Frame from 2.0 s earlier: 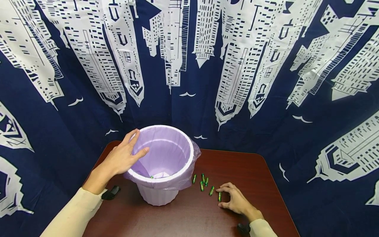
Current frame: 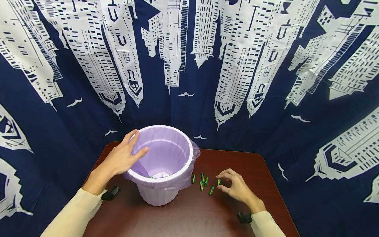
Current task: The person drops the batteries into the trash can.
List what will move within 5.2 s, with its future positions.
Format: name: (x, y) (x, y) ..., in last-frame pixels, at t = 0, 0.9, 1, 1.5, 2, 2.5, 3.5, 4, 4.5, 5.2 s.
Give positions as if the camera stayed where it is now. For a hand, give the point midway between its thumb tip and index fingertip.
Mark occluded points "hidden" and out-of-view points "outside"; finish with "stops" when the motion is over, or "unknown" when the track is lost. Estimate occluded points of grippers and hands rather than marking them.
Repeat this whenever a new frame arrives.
green battery: (219, 182) (215, 165) (214, 163) (209, 153) (198, 141) (183, 135) (162, 131) (165, 175) stops
right hand: (221, 182) (217, 165) (216, 164) (211, 154) (200, 143) (187, 135) (163, 133) (171, 135) (180, 136) (197, 144)

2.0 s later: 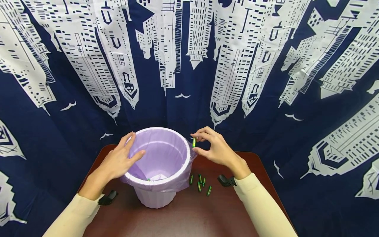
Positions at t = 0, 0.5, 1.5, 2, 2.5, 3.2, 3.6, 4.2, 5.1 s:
green battery: (194, 142) (180, 136) (158, 132) (162, 176) stops
right hand: (196, 143) (183, 136) (160, 135) (167, 137) (176, 137) (194, 145) (199, 156) (206, 174) (210, 190)

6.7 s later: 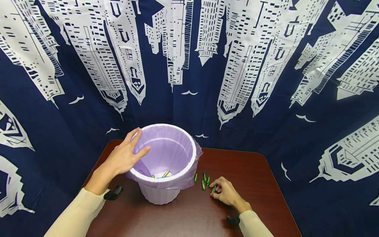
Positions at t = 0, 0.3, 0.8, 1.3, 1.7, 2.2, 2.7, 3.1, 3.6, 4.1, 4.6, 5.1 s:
green battery: (214, 190) (214, 189) (214, 185) (213, 177) (211, 168) (206, 149) (191, 133) (174, 125) (163, 124) (156, 176) stops
right hand: (214, 192) (215, 191) (215, 186) (215, 179) (212, 169) (207, 150) (193, 135) (177, 128) (165, 127) (174, 131) (189, 132) (201, 146)

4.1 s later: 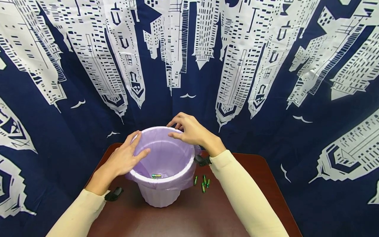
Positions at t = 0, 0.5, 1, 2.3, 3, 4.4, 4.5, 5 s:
green and teal battery: (208, 184) (208, 184) (208, 184) (208, 184) (208, 184) (211, 179) (211, 177) (211, 167)
right hand: (172, 132) (187, 134) (199, 147) (211, 181) (211, 184) (215, 180) (215, 178) (215, 167)

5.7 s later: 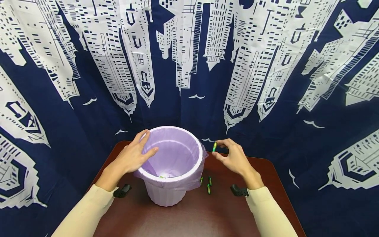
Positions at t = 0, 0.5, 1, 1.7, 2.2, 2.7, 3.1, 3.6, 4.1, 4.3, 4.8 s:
green and teal battery: (214, 147) (206, 133) (188, 123) (168, 123) (168, 175) stops
right hand: (219, 148) (210, 134) (193, 124) (172, 124) (174, 126) (184, 125) (195, 130) (205, 143) (210, 158) (211, 164) (213, 175)

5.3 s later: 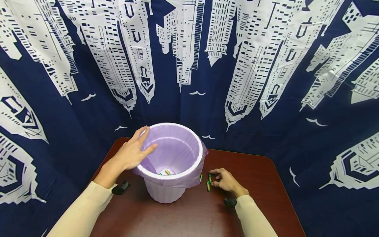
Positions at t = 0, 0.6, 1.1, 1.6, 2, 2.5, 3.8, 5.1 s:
green and black battery: (210, 178) (210, 178) (210, 178) (213, 176) (216, 168) (219, 156) (196, 126) (170, 129)
right hand: (215, 179) (213, 179) (214, 179) (216, 176) (221, 168) (222, 156) (201, 127) (175, 130)

